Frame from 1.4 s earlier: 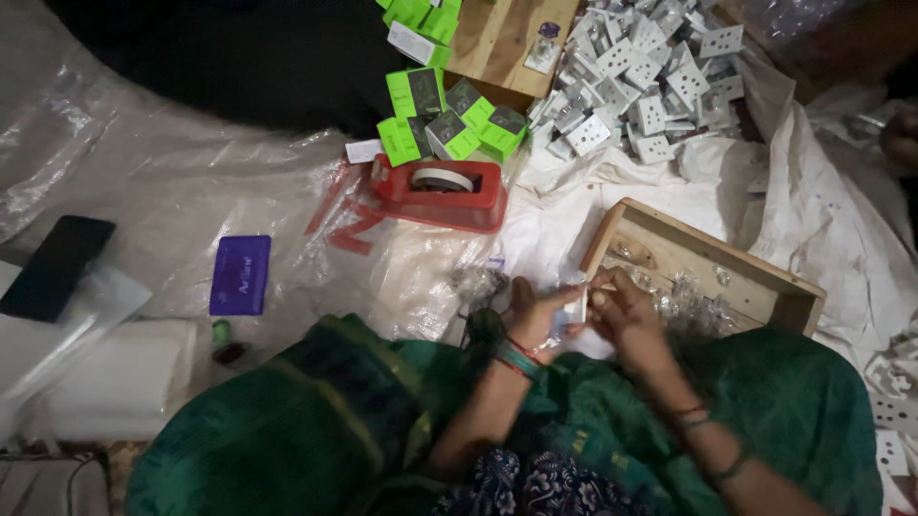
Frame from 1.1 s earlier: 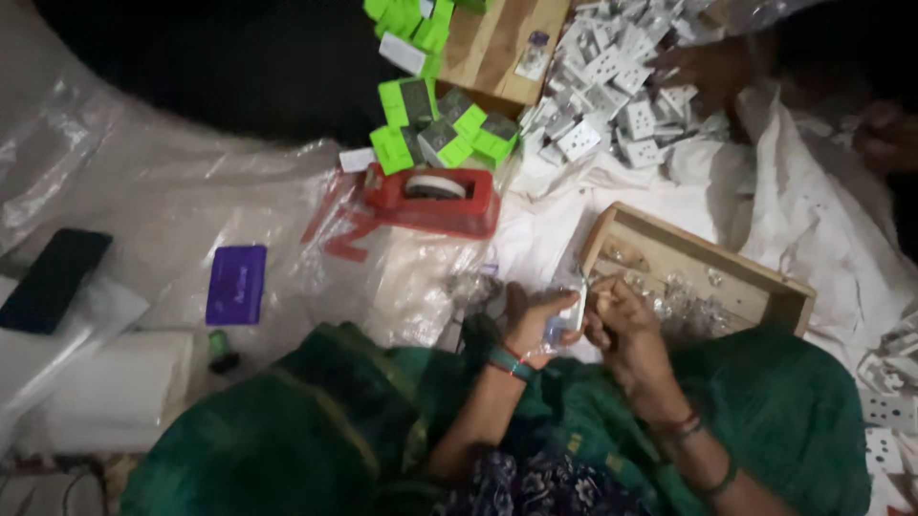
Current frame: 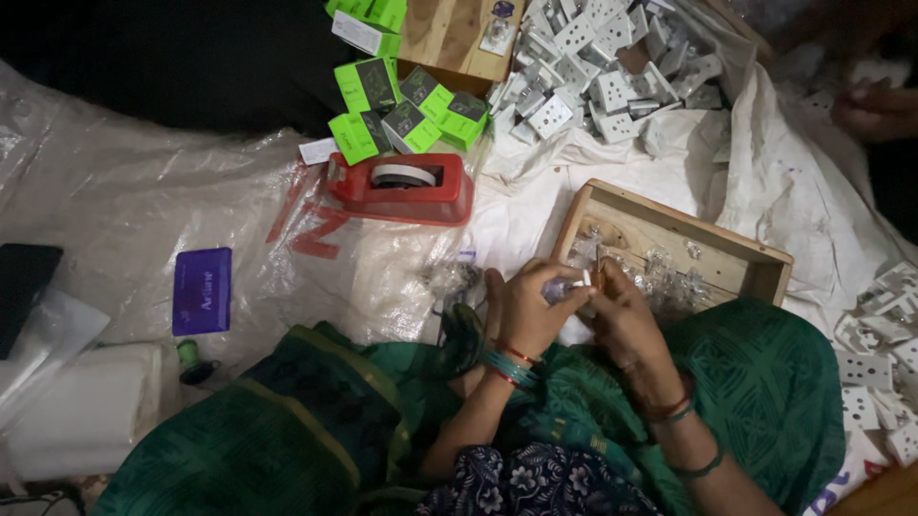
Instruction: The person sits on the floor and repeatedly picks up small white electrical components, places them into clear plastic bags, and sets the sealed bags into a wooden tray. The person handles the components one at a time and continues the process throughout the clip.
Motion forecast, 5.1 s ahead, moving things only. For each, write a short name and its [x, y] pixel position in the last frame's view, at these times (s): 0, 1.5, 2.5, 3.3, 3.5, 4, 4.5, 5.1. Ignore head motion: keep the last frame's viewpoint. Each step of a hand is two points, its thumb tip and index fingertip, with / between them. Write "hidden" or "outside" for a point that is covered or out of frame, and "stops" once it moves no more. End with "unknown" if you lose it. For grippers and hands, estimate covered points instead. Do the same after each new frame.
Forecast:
white electrical socket: [578, 281] [575, 290] [574, 282] [580, 291] [578, 288] [610, 286] [721, 262] hidden
clear plastic bag with purple print: [561, 287] [529, 283] [517, 285] [543, 277] [545, 277] [502, 268] [501, 268] [522, 290]
left hand: [590, 287]/[579, 272] [555, 272]/[550, 271] [504, 249]/[512, 262] [563, 286]/[556, 282] [555, 282]/[544, 270] [517, 256]/[505, 253] [523, 259]/[519, 249] [508, 247]/[530, 267]
right hand: [582, 291]/[589, 277] [582, 288]/[589, 270] [579, 288]/[576, 261] [597, 274]/[591, 273] [565, 301]/[582, 268] [628, 273]/[603, 272] [754, 267]/[733, 254] [774, 323]/[780, 310]

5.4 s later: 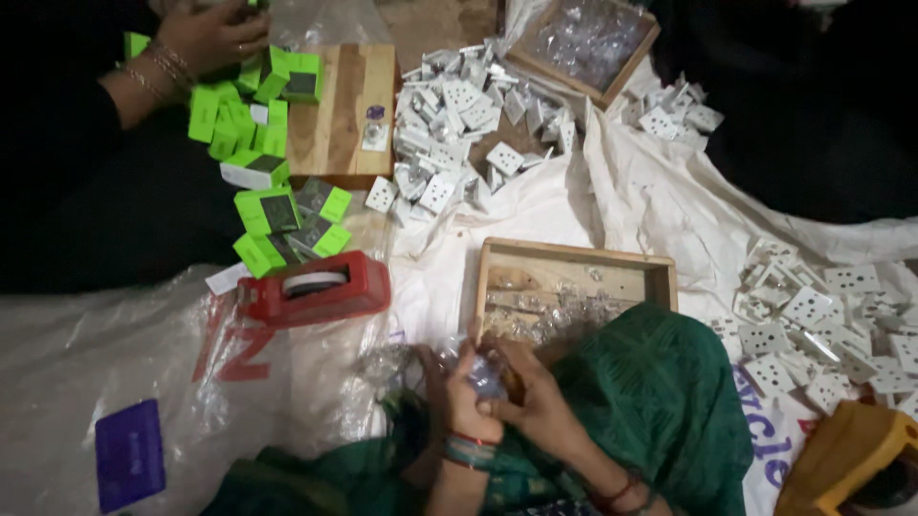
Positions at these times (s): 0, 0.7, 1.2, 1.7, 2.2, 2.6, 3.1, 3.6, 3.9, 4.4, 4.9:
clear plastic bag with purple print: [483, 374] [611, 289] outside hidden hidden hidden hidden hidden hidden hidden hidden
small yellow-handled screwdriver: hidden hidden hidden [578, 243] [608, 251] [600, 246] hidden hidden hidden hidden hidden
left hand: [463, 339]/[481, 329] [488, 352]/[484, 320] [514, 392]/[500, 368] [504, 378]/[514, 349] [501, 350]/[490, 291] [502, 321]/[490, 289] [418, 354]/[433, 369] outside/[544, 490] outside/[491, 486] [533, 457]/[523, 443] [504, 443]/[491, 431]
right hand: [480, 409]/[488, 339] [607, 300]/[606, 288] [655, 19]/outside [564, 207]/[558, 208] [591, 254]/[587, 254] [582, 255]/[579, 250] [545, 287]/[544, 278] [570, 293]/[576, 276] [582, 302]/[578, 274] [608, 326]/[605, 307] [593, 307]/[602, 296]

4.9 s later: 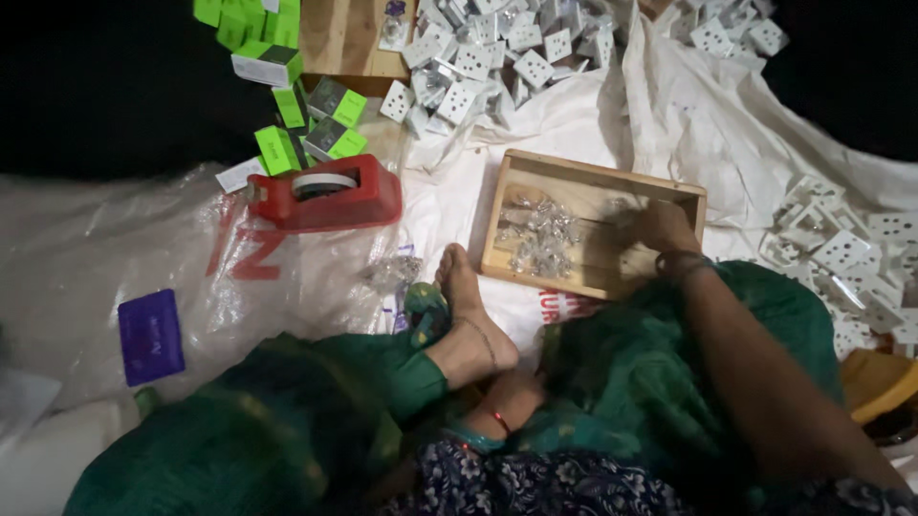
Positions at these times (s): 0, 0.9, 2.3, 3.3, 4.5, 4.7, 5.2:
small yellow-handled screwdriver: hidden hidden [557, 239] [532, 277] [560, 246] [565, 240] [591, 237]
small clear screw packet: hidden hidden [549, 252] [512, 260] [551, 256] [555, 256] [571, 258]
left hand: [516, 354]/[504, 342] [517, 367]/[503, 354] [550, 257]/[550, 245] [507, 248]/[514, 247] [546, 257]/[549, 256] [552, 260]/[553, 257] [562, 257]/[565, 255]
right hand: [622, 235]/[633, 225] [586, 223]/[581, 206] [545, 254]/[544, 259] [536, 283]/[522, 280] [553, 255]/[548, 261] [559, 247]/[561, 254] [579, 238]/[580, 240]

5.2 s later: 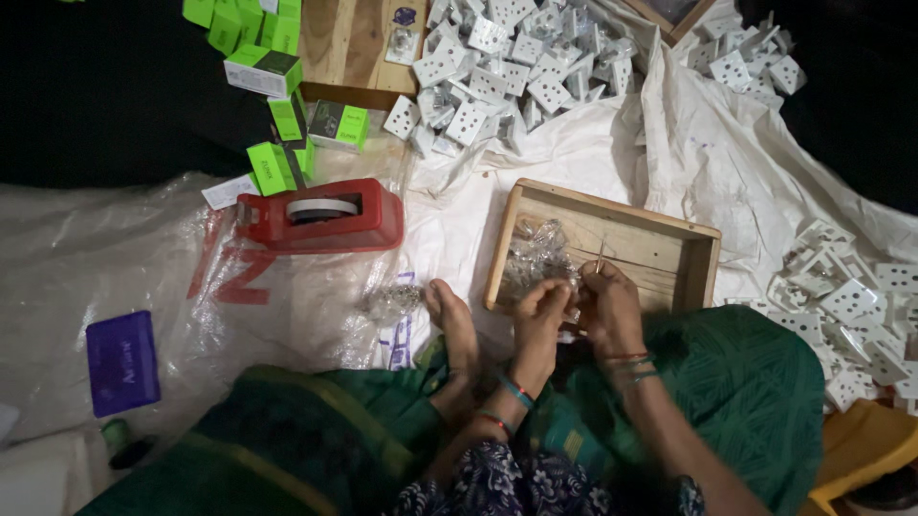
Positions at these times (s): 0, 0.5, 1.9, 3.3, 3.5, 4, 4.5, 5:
small yellow-handled screwdriver: [598, 267] [667, 257] hidden [574, 259] [586, 252] [545, 299] [543, 298] [546, 289]
small clear screw packet: [577, 287] [618, 263] hidden hidden hidden hidden hidden hidden
small clear screw packet: hidden hidden hidden [563, 271] [552, 264] [522, 276] [535, 278] [531, 275]
left hand: [567, 285]/[571, 284] [617, 259]/[601, 251] [634, 298]/[631, 290] [558, 273]/[556, 272] [552, 272]/[549, 274] [518, 259]/[520, 266] [523, 268]/[528, 262] [524, 255]/[522, 255]
right hand: [586, 267]/[587, 269] [639, 257]/[644, 263] [545, 295]/[551, 288] [561, 278]/[558, 271] [572, 273]/[565, 266] [548, 300]/[538, 316] [544, 301]/[540, 301] [550, 293]/[541, 307]

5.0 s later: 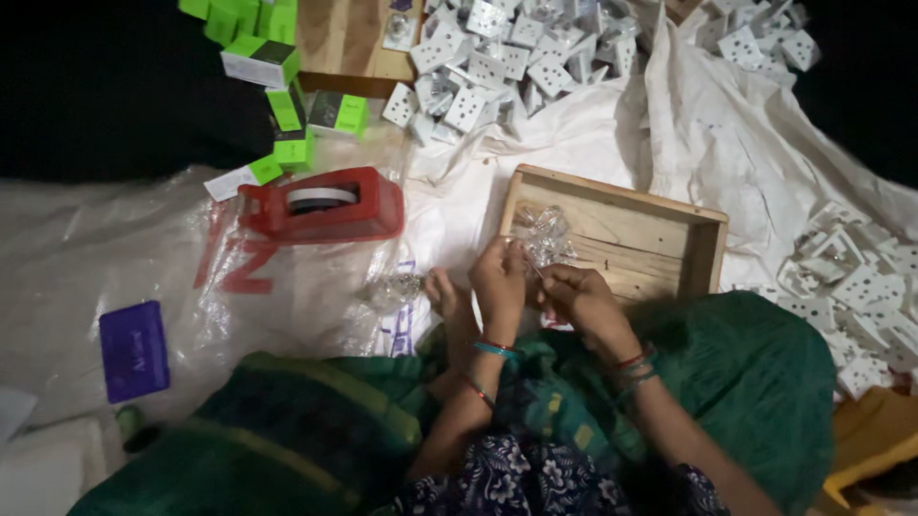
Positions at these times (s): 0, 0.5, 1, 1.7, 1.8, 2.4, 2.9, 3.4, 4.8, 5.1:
small yellow-handled screwdriver: [541, 277] hidden hidden [636, 246] [646, 245] [644, 252] hidden hidden [528, 274] [524, 274]
small clear screw packet: [526, 262] [574, 264] [557, 273] [605, 264] [610, 261] [609, 252] [584, 254] hidden hidden hidden
left hand: [518, 243]/[517, 243] [566, 270]/[570, 262] [549, 263]/[556, 262] [594, 258]/[596, 260] [597, 247]/[593, 246] [598, 239]/[603, 234] [568, 244]/[579, 240] [484, 247]/[496, 246] [492, 246]/[490, 244] [492, 246]/[493, 243]
right hand: [545, 281]/[537, 294] [586, 257]/[576, 255] [560, 266]/[561, 270] [626, 247]/[624, 257] [629, 244]/[630, 254] [623, 247]/[627, 258] [576, 254]/[577, 252] [552, 226]/[550, 203] [532, 278]/[516, 277] [530, 281]/[516, 280]

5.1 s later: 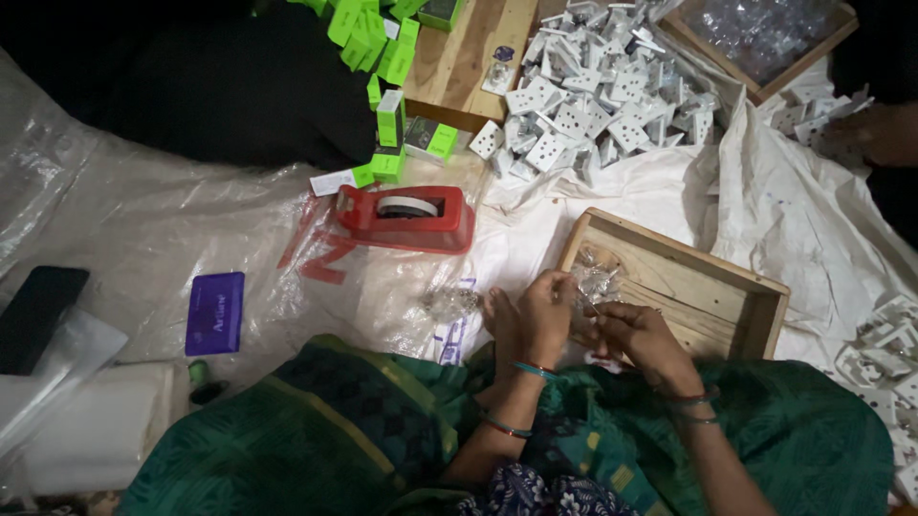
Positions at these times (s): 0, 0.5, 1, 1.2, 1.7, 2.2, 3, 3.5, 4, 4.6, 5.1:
small yellow-handled screwdriver: [597, 312] [631, 305] [668, 298] [619, 300] [713, 296] [742, 296] [767, 291] hidden hidden [631, 300] [638, 305]
small clear screw packet: [581, 297] [615, 298] [592, 303] [609, 310] [629, 315] hidden hidden hidden hidden hidden hidden
left hand: [569, 281]/[569, 278] [606, 311]/[614, 299] [607, 295]/[602, 297] [603, 299]/[603, 302] [629, 310]/[630, 310] [601, 301]/[592, 310] [600, 331]/[621, 314] [600, 301]/[612, 310] [577, 306]/[584, 280] [608, 313]/[608, 304] [597, 306]/[594, 302]
right hand: [602, 320]/[587, 317] [615, 310]/[610, 306] [656, 299]/[652, 288] [616, 311]/[608, 308] [689, 296]/[689, 296] [712, 296]/[713, 292] [719, 295]/[729, 291] [611, 326]/[609, 309] [620, 310]/[630, 306] [609, 321]/[609, 315] [620, 312]/[617, 302]

